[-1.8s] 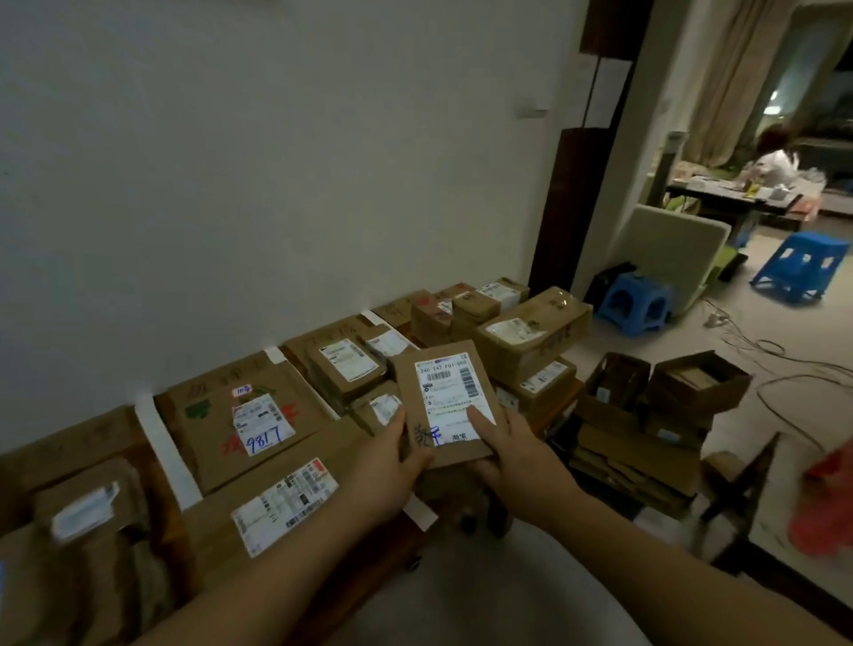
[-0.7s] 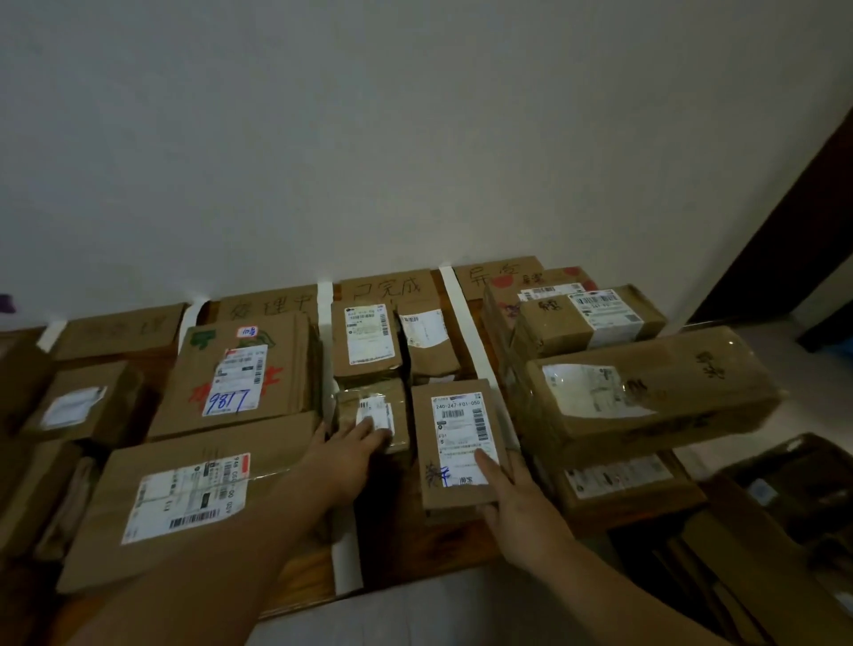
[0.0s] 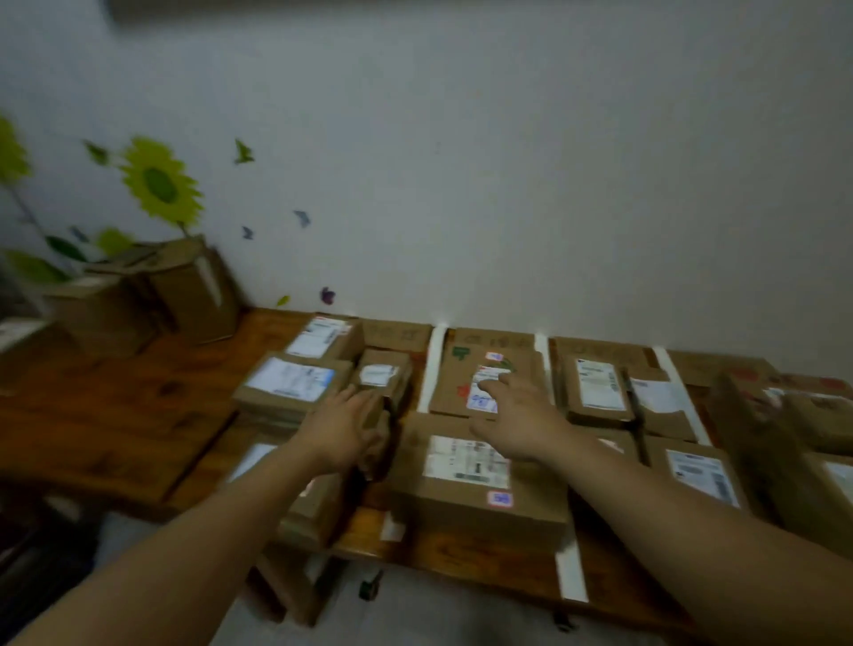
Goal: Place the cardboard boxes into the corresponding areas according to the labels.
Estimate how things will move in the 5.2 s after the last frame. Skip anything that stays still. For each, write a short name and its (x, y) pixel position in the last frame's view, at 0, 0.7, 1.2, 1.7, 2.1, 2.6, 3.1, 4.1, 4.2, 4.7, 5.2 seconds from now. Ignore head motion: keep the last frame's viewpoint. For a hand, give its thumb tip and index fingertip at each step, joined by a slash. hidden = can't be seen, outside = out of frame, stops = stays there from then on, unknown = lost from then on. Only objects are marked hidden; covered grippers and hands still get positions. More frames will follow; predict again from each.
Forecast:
large taped cardboard box with white label: (196, 289) (196, 289) (196, 289) (191, 276) (197, 283) (162, 274) (138, 246) (109, 290) (134, 313) (347, 579) (606, 596)
left hand: (382, 425)/(371, 382) (33, 385)/(18, 354) (46, 297)/(36, 282) (139, 259)/(143, 258) (148, 275)/(161, 281) (99, 251)/(126, 264) (56, 273)/(74, 260) (33, 335)/(65, 294) (52, 360)/(89, 315) (214, 610)/(279, 503) (499, 586)/(524, 522)
right hand: (466, 418)/(477, 374) (142, 350)/(172, 320) (126, 285)/(155, 271) (165, 254)/(202, 251) (156, 273)/(174, 273) (148, 299)/(141, 278) (90, 281)/(154, 261) (2, 388)/(73, 340) (24, 429)/(92, 380) outside outside

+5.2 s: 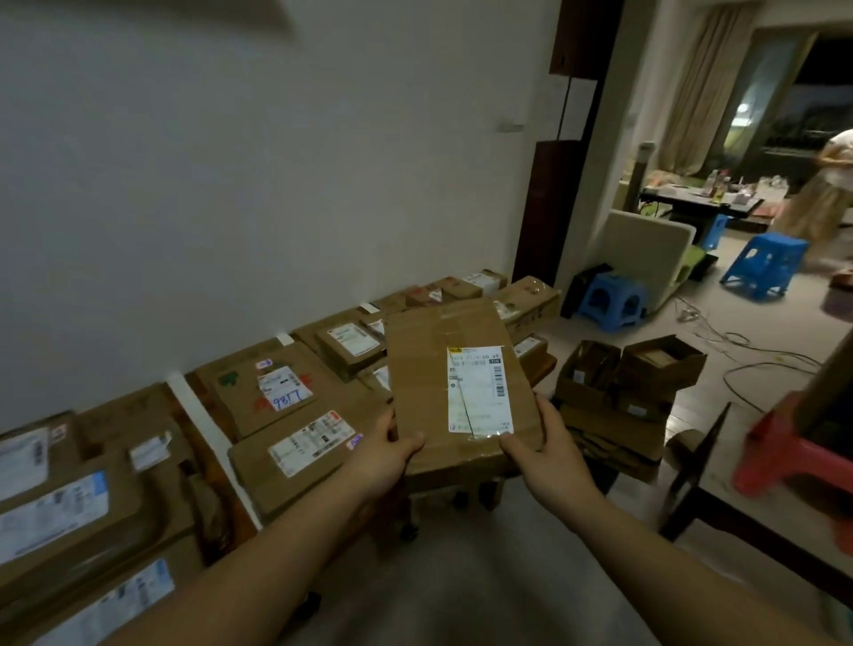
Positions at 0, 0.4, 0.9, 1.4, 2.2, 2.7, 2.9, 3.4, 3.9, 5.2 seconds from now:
large taped cardboard box with white label: (461, 392) (462, 363) (449, 360) (423, 343) (421, 339) (406, 349) stops
left hand: (425, 425)/(406, 397) (440, 382)/(419, 374) (438, 373)/(415, 372) (419, 357)/(394, 348) (423, 343)/(387, 329) (223, 411)/(153, 392) outside unknown
right hand: (497, 428)/(528, 384) (499, 374)/(516, 343) (491, 357)/(488, 333) (459, 341)/(459, 322) (445, 331)/(433, 316) (304, 345)/(291, 330) (132, 419)/(136, 399) outside unknown

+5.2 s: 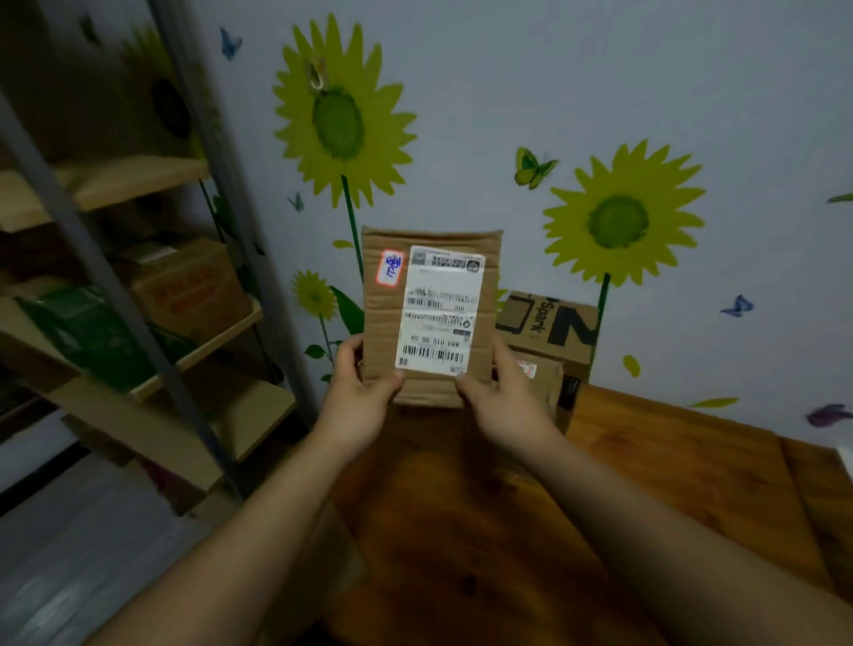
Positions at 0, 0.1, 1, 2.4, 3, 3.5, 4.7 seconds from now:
creased cardboard box with red sticker beside label: (429, 317) (470, 310) outside outside outside outside outside
left hand: (401, 371)/(375, 334) (447, 373)/(415, 326) outside unknown
right hand: (455, 370)/(469, 324) (505, 374)/(518, 321) outside unknown

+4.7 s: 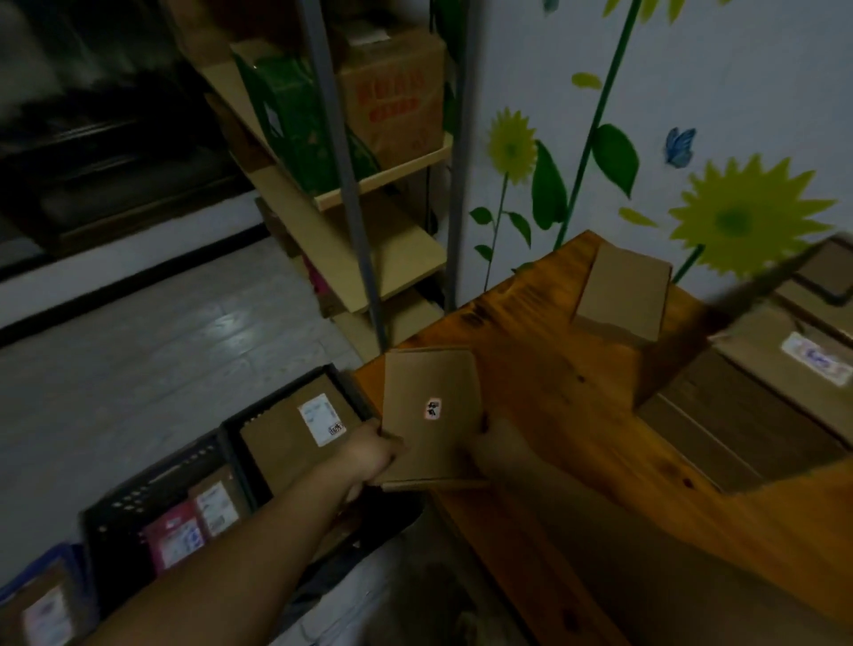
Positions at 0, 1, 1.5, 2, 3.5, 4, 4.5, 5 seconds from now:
flat cardboard mailer box with handwriting: (432, 416) outside hidden hidden hidden hidden hidden hidden
left hand: (410, 442)/(403, 434) outside unknown
right hand: (460, 436)/(472, 418) outside unknown

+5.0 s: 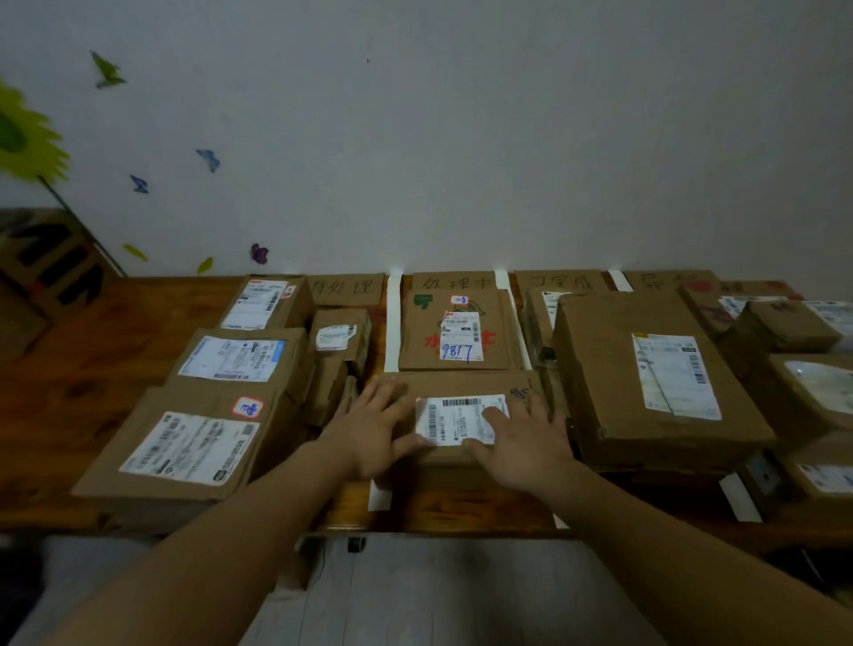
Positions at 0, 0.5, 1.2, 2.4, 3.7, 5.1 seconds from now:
flat cardboard mailer box with handwriting: (460, 420) (461, 401) stops
thick cardboard box with sticker on its end: outside outside outside outside outside (265, 594)
left hand: (427, 435)/(417, 386) (87, 374)/(85, 327) outside outside outside outside/(154, 499)
right hand: (463, 434)/(481, 399) (181, 375)/(217, 332) outside outside outside outside

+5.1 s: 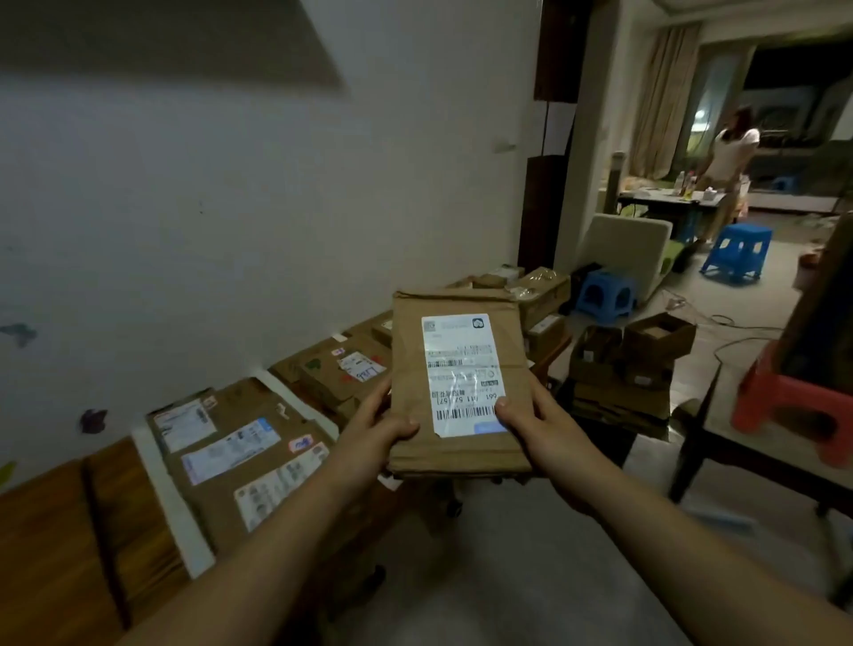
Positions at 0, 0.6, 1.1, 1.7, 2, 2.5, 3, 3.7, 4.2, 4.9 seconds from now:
thick cardboard box with sticker on its end: (460, 384) (429, 310) (383, 299) (355, 325) (354, 332) (357, 330) (358, 328) hidden hidden hidden
left hand: (422, 421)/(406, 370) (394, 308)/(397, 305) (338, 293)/(333, 308) (344, 338)/(320, 333) (342, 344)/(320, 341) (341, 338)/(314, 331) (331, 334)/(305, 328) outside outside outside
right hand: (492, 392)/(505, 352) (460, 274)/(467, 274) (413, 293)/(408, 301) (377, 322)/(381, 313) (375, 328)/(379, 316) (361, 326)/(358, 314) (348, 329)/(345, 323) (15, 468)/(35, 453) outside outside

